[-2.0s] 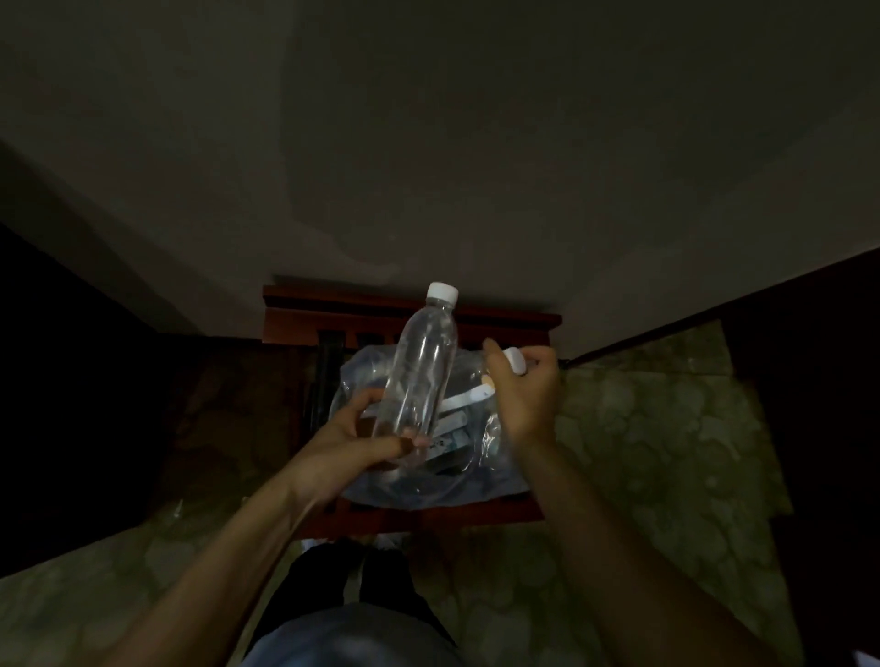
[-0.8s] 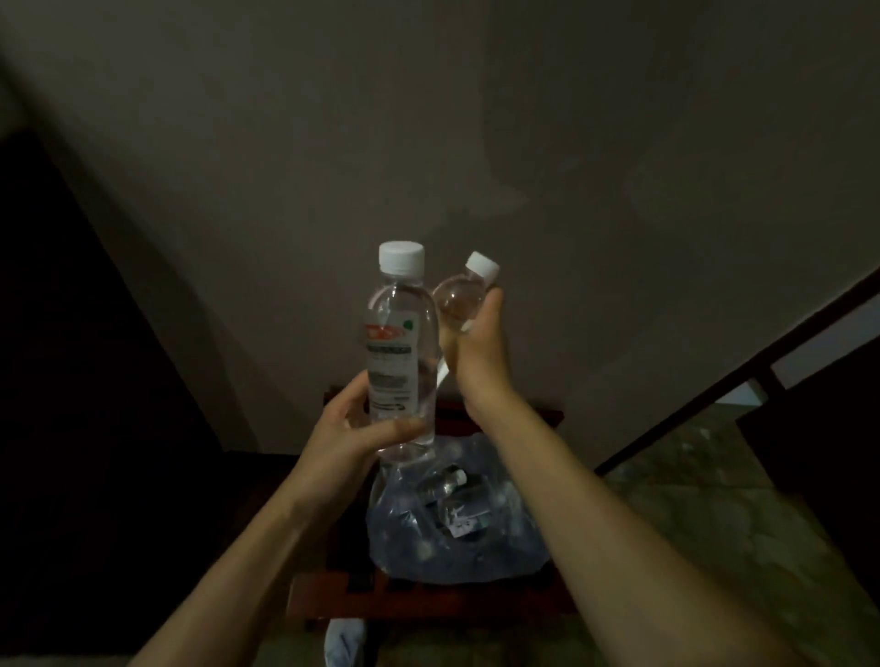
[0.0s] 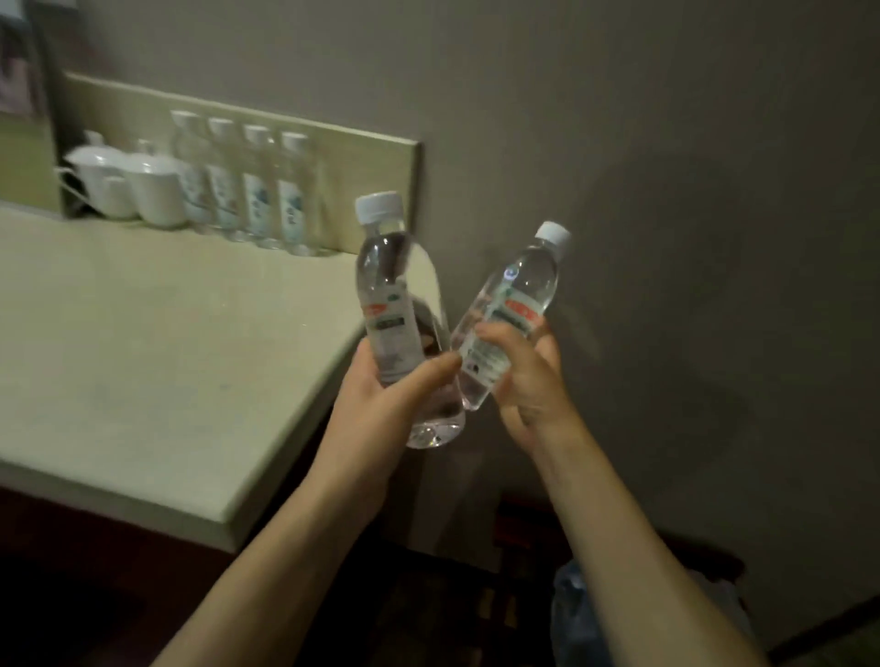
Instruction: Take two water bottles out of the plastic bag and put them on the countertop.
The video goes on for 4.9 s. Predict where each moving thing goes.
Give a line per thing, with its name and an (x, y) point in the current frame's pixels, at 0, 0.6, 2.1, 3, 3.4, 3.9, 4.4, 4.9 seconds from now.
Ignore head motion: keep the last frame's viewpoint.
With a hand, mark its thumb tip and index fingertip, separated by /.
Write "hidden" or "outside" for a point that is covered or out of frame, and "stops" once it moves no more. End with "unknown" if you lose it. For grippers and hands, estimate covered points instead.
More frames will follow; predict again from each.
clear water bottle with white cap: (404, 327) (272, 243) (296, 233) (316, 228) (318, 227) (320, 219) (326, 217) (327, 209)
clear water bottle with white cap: (505, 318) (347, 253) (337, 246) (346, 239) (352, 234) (355, 227) (362, 225) (367, 219)
left hand: (461, 365)/(438, 339) (285, 247)/(281, 245) (308, 262)/(291, 212) (315, 256)/(315, 234) (315, 255)/(314, 233) (316, 246)/(316, 224) (322, 242)/(314, 231) (326, 236)/(316, 227)
right hand: (472, 333)/(489, 308) (322, 265)/(337, 237) (298, 266)/(345, 254) (305, 266)/(362, 245) (331, 265)/(356, 238) (332, 257)/(360, 241) (339, 251)/(368, 242) (344, 244)/(373, 235)

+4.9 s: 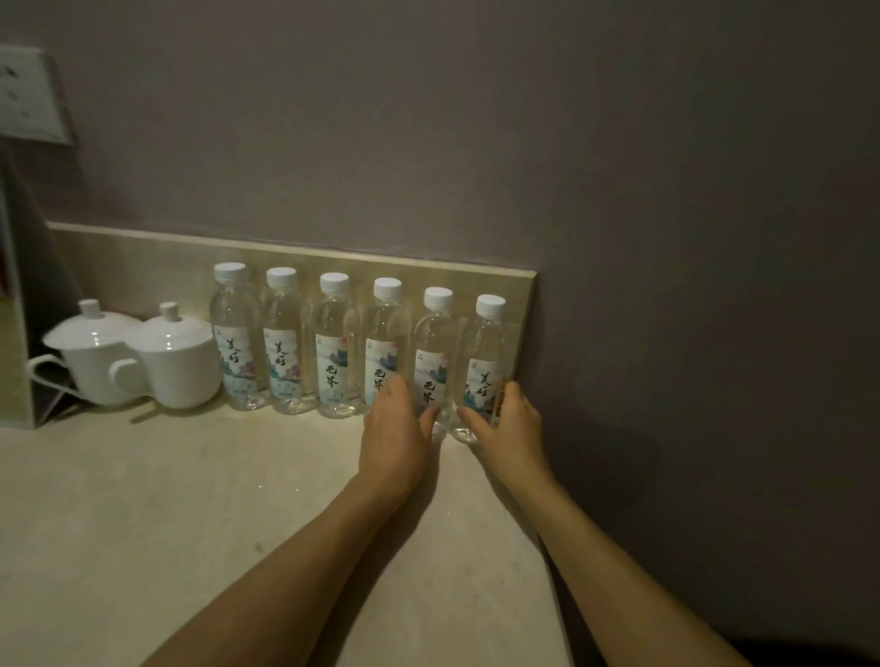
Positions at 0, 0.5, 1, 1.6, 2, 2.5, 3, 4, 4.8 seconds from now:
clear water bottle with white cap: (432, 366) (433, 361) (431, 357) (431, 355) (431, 355) (430, 354) (429, 354) (656, 421) hidden
left hand: (438, 403)/(419, 389) (436, 398)/(414, 386) (434, 393)/(417, 385) (436, 393)/(423, 390) (435, 394)/(423, 391) (436, 393)/(423, 393) (435, 394)/(423, 393) (870, 436)/(850, 488) outside
right hand: (460, 409)/(488, 387) (460, 402)/(486, 383) (460, 398)/(483, 386) (462, 395)/(484, 385) (460, 395)/(481, 383) (461, 394)/(485, 384) (462, 394)/(485, 384) outside outside

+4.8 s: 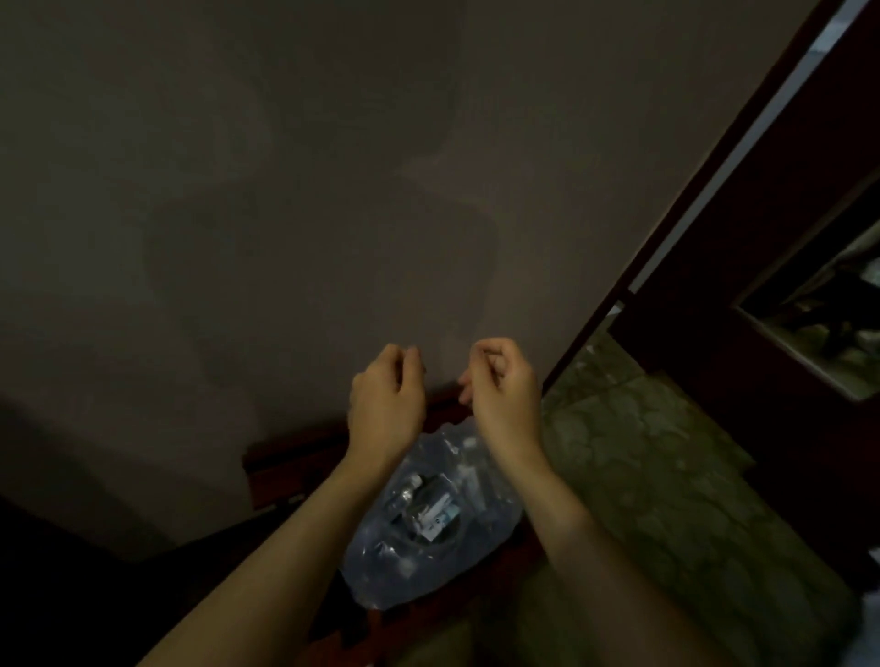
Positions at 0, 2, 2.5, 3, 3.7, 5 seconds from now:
clear water bottle with white cap: hidden (451, 493) (455, 483) (464, 454) (472, 393) hidden
right hand: (474, 347)/(468, 351) (443, 488)/(447, 481) (440, 473)/(444, 465) (451, 435)/(455, 431) (456, 361)/(457, 361) unknown

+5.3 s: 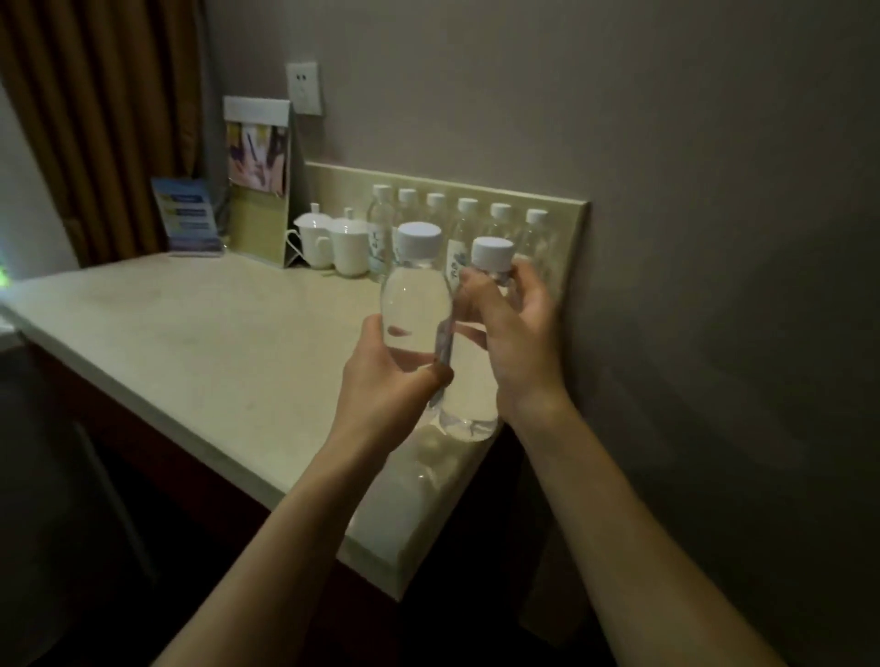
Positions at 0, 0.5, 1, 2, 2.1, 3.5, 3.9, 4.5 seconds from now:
clear water bottle with white cap: (415, 320) (336, 264) (323, 251) (327, 245) (330, 244) (361, 231) stops
clear water bottle with white cap: (478, 341) (373, 276) (341, 258) (360, 261) (363, 260) (396, 243) stops
left hand: (449, 370)/(419, 334) (356, 293)/(351, 276) (344, 272)/(353, 252) (344, 282)/(340, 261) (345, 280)/(346, 260) (378, 265)/(366, 253) stops
right hand: (464, 271)/(467, 262) (368, 224)/(382, 226) (333, 256)/(378, 255) (345, 296)/(377, 287) (350, 294)/(381, 284) (386, 276)/(422, 268) stops

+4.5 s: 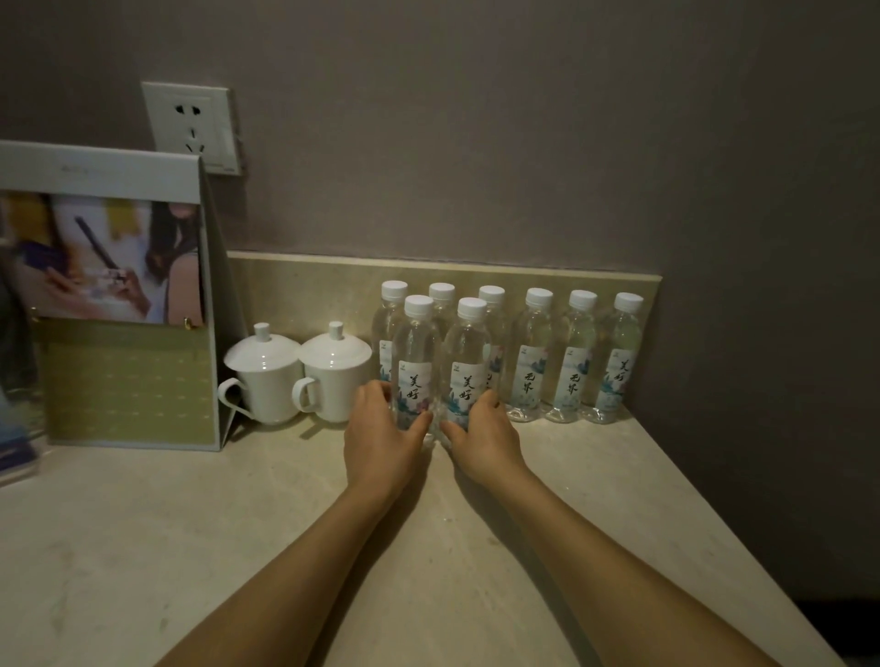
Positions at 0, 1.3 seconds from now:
clear water bottle with white cap: (415, 369) (433, 382)
clear water bottle with white cap: (466, 371) (483, 382)
left hand: (431, 408)/(402, 390) (552, 384)/(559, 411)
right hand: (441, 419)/(480, 394) (589, 392)/(598, 389)

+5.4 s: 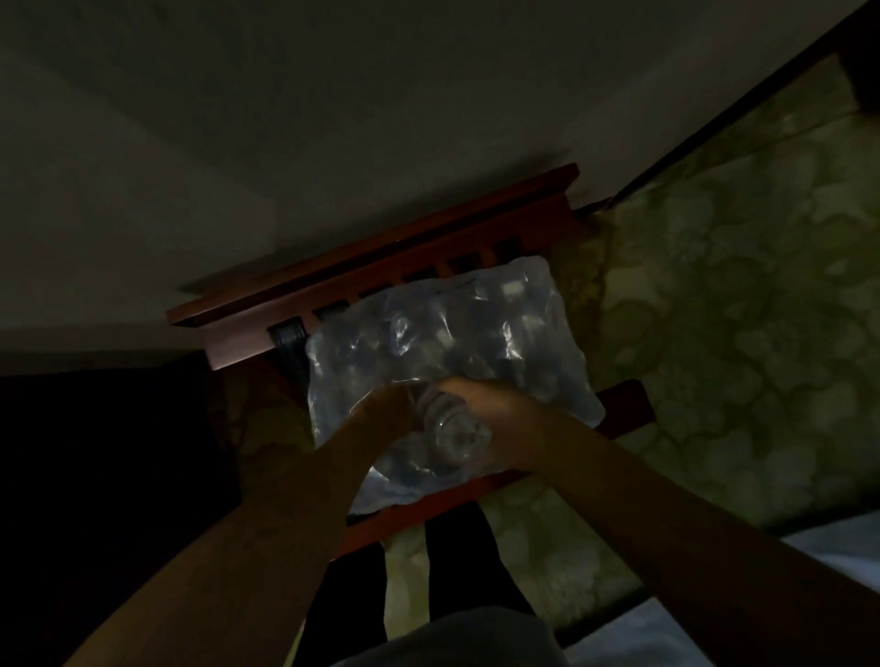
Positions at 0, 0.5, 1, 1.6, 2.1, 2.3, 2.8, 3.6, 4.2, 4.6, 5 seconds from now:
clear water bottle with white cap: hidden hidden (441, 407) (405, 447) (193, 495) outside hidden hidden hidden hidden hidden
clear water bottle with white cap: hidden (478, 429) (504, 428) (499, 432) (389, 459) hidden hidden hidden hidden hidden hidden

